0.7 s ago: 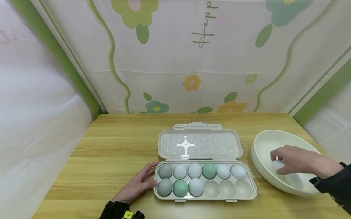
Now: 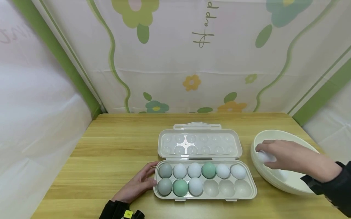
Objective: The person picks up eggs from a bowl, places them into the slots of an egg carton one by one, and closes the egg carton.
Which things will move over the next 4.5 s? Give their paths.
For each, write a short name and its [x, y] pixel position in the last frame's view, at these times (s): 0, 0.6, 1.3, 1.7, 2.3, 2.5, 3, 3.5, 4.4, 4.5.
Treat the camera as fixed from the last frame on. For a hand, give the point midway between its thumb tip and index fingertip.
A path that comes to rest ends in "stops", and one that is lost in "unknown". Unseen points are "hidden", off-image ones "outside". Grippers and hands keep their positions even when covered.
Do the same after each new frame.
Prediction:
white egg: [266, 157] [250, 162] [230, 171] [218, 179] [211, 186] stops
right hand: [263, 161] [248, 166] [230, 176] [217, 184] [211, 191] [211, 193] [211, 194] [210, 191] [222, 181] [225, 181]

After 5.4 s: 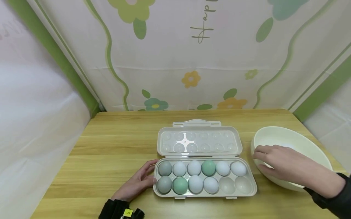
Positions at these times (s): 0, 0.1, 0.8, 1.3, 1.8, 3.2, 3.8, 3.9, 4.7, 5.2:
white egg: [268, 168] [268, 168] [268, 168] [271, 162] [265, 159] [271, 152] [255, 159] [251, 161] [226, 183] [224, 184]
right hand: [261, 165] [264, 166] [277, 169] [272, 167] [267, 164] [271, 156] [257, 163] [252, 165] [227, 186] [223, 188]

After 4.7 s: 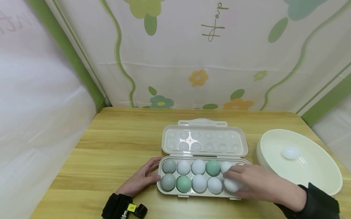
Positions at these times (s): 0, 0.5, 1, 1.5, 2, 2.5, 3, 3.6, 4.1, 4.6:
right hand: [231, 188] [228, 190] [231, 190] [233, 190] [245, 182] [262, 171] [273, 163] [284, 155] [285, 156] [285, 158]

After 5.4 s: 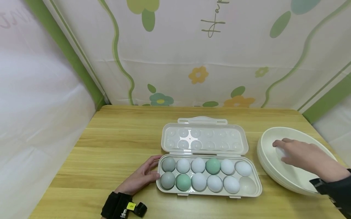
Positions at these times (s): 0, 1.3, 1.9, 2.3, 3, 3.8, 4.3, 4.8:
white egg: [281, 152] [270, 161] [266, 168] [260, 172] [250, 175] [247, 179] [246, 182] [246, 182]
right hand: [281, 156] [269, 164] [265, 172] [257, 176] [247, 178] [244, 182] [243, 185] [244, 186]

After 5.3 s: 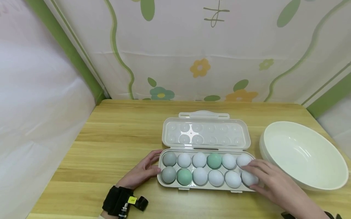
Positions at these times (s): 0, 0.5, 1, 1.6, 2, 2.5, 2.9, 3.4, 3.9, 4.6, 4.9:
left hand: [163, 161] [163, 161] [163, 161] [162, 159] [158, 153] [158, 141] [162, 138] [165, 141] stops

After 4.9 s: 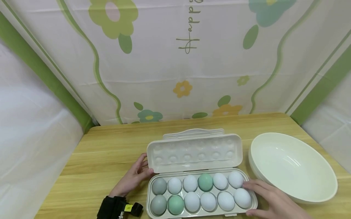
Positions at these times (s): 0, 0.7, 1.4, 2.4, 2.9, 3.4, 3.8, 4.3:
white plastic egg carton with hinged lid: [198, 172] [200, 177] [201, 184] [202, 190] [203, 192] stops
left hand: [153, 163] [154, 168] [152, 176] [160, 182] [167, 191] [175, 199] [174, 203] [178, 202]
right hand: [245, 202] [246, 203] [246, 203] [246, 205] [246, 204] [245, 202] [247, 203] [259, 203]

